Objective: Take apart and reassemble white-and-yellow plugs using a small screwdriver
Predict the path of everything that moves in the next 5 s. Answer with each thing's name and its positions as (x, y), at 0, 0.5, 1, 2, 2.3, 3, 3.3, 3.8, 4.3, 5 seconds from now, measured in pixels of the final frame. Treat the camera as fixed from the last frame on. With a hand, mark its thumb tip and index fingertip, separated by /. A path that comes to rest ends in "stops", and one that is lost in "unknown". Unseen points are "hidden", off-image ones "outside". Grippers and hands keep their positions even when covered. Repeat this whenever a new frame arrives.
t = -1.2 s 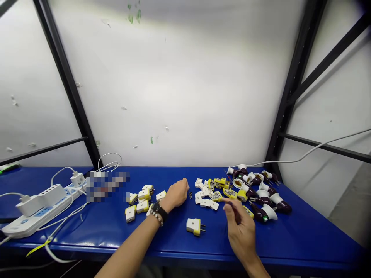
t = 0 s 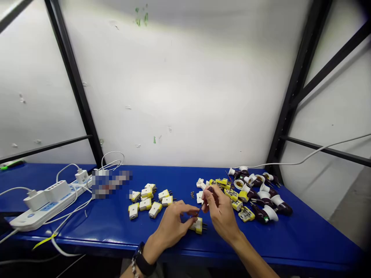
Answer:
small red-handled screwdriver: (207, 198) (201, 201) (204, 200) (200, 201) (201, 202) (201, 201) (200, 200) (216, 197) (221, 200) (228, 198)
white-and-yellow plug: (197, 225) (196, 224) (197, 225) (196, 225) (197, 225) (197, 226) (197, 226) (197, 226) (150, 193) (148, 189)
left hand: (195, 217)/(201, 211) (196, 216)/(199, 216) (197, 216)/(199, 219) (194, 217)/(199, 224) (194, 217)/(199, 223) (193, 217)/(201, 218) (194, 218)/(200, 221) (197, 226)/(201, 219) (160, 195)/(161, 193) (196, 197)/(205, 197)
right hand: (206, 189)/(204, 199) (190, 198)/(195, 205) (194, 197)/(197, 200) (194, 201)/(192, 200) (195, 201)/(191, 198) (197, 200)/(193, 195) (195, 201)/(193, 197) (207, 190)/(203, 187) (217, 202)/(216, 194) (225, 199)/(222, 190)

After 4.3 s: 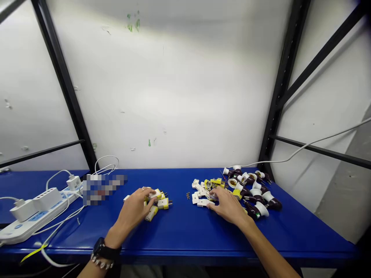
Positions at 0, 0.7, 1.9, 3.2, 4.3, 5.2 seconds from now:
small red-handled screwdriver: (216, 199) (222, 196) (203, 224) (210, 218) (215, 200) (196, 199)
yellow plug body: hidden (217, 192) (191, 224) stops
white plug cover: (195, 198) (196, 196) (188, 223) stops
left hand: (155, 197)/(156, 195) (192, 197)/(200, 197) (186, 228)/(192, 222) (187, 200)/(187, 201) (194, 203)/(191, 203) (193, 211)/(196, 214)
right hand: (212, 201)/(211, 194) (219, 198)/(216, 190) (193, 234)/(192, 212) (202, 213)/(197, 208) (222, 194)/(217, 195) (187, 196)/(191, 201)

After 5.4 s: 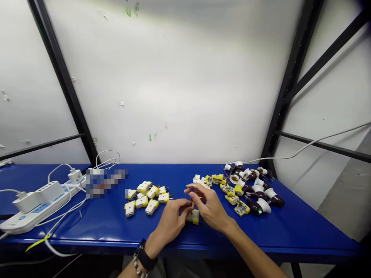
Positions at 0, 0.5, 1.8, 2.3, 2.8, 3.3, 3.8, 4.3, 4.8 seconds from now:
small red-handled screwdriver: (197, 197) (197, 196) (198, 196) (200, 198) (197, 198) (236, 185) (236, 191) (223, 207) (205, 218)
yellow plug body: (194, 217) (194, 217) (194, 217) (194, 217) (194, 216) (192, 215) (154, 192) (153, 189) (153, 189)
white plug cover: (191, 217) (192, 217) (192, 217) (192, 217) (191, 216) (189, 215) (152, 192) stops
yellow plug body: (228, 190) (228, 190) (228, 190) (228, 190) (228, 190) (229, 190) (230, 190) (213, 205) (194, 218)
white plug cover: (205, 197) (205, 197) (205, 197) (205, 197) (205, 197) (205, 197) (205, 197) (203, 198) (192, 215)
left hand: (192, 206)/(197, 211) (190, 207)/(194, 212) (188, 208)/(194, 214) (188, 209)/(194, 217) (188, 208)/(193, 217) (187, 218)/(193, 210) (160, 192)/(161, 185) (203, 206)/(207, 197) (191, 219)/(194, 213)
right hand: (190, 193)/(187, 190) (190, 192)/(187, 192) (191, 193)/(189, 194) (191, 193)/(189, 196) (191, 194)/(190, 196) (227, 178)/(223, 177) (230, 192)/(231, 187) (214, 210)/(211, 196) (194, 227)/(194, 200)

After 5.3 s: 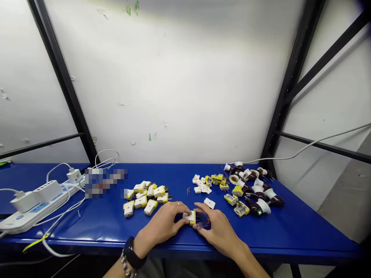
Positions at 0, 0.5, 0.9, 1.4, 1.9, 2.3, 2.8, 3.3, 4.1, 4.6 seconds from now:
small red-handled screwdriver: (203, 219) (204, 219) (209, 214) (218, 210) (220, 198) (217, 195) (215, 194) (201, 193) (195, 196) (193, 198)
tiny screw: hidden hidden hidden hidden (191, 197) (189, 194) (189, 194) (190, 211) hidden hidden
left hand: (188, 220)/(193, 216) (189, 221)/(195, 217) (187, 203)/(192, 199) (184, 194)/(186, 196) (193, 194)/(193, 194) (191, 192)/(191, 191) (190, 193)/(188, 191) (188, 199)/(191, 195) (190, 206)/(194, 211) (186, 209)/(191, 212)
right hand: (196, 226)/(194, 204) (197, 226)/(192, 207) (199, 217)/(196, 207) (212, 207)/(207, 202) (228, 194)/(223, 194) (224, 192)/(220, 191) (221, 191)/(216, 191) (198, 185)/(198, 192) (186, 194)/(186, 192) (187, 194)/(184, 192)

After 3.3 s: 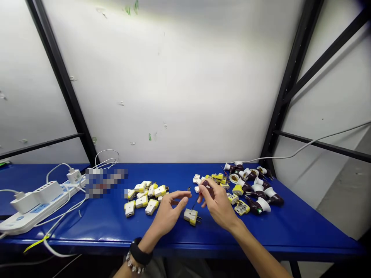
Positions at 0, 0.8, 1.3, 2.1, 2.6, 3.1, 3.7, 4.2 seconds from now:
small red-handled screwdriver: (203, 192) (197, 194) (194, 197) (196, 195) (196, 195) (218, 184) (235, 198) (220, 216)
yellow plug body: (191, 217) (192, 217) (192, 215) (193, 215) (193, 215) (189, 213) (165, 202) (165, 202)
white plug cover: (189, 215) (189, 217) (189, 216) (190, 216) (190, 215) (186, 213) (163, 203) (163, 203)
yellow plug body: (232, 198) (232, 198) (232, 198) (232, 198) (232, 198) (231, 198) (230, 197) (209, 217)
white plug cover: (210, 202) (210, 202) (210, 202) (210, 202) (210, 202) (210, 202) (210, 202) (193, 210)
left hand: (189, 198)/(192, 194) (192, 205)/(195, 210) (187, 208)/(193, 211) (188, 207)/(193, 211) (188, 208)/(194, 212) (185, 216)/(187, 211) (189, 214)/(204, 206) (188, 213)/(193, 208)
right hand: (199, 184)/(199, 191) (187, 193)/(187, 191) (189, 193)/(185, 191) (188, 195)/(185, 189) (189, 193)/(186, 193) (210, 180)/(205, 178) (231, 199)/(230, 194) (216, 222)/(207, 201)

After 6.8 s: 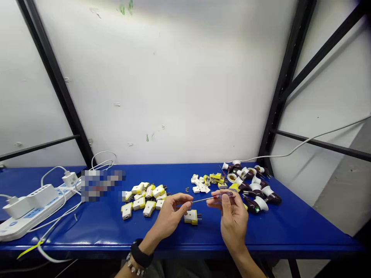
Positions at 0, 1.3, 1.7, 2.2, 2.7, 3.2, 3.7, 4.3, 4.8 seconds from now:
small red-handled screwdriver: (217, 197) (196, 195) stops
left hand: (193, 201)/(194, 200) (190, 211)/(194, 210) (192, 207)/(192, 214) (188, 209)/(192, 214) (191, 207)/(192, 214) (189, 209)/(193, 214) (189, 209)/(193, 210) (187, 210)/(193, 215) (187, 210)/(192, 213)
right hand: (226, 193)/(220, 193) (191, 193)/(192, 197) (189, 191)/(190, 196) (186, 194)/(191, 195) (187, 193)/(189, 191) (189, 194)/(187, 191) (188, 195)/(189, 192) (189, 194)/(185, 192) (187, 193)/(187, 198)

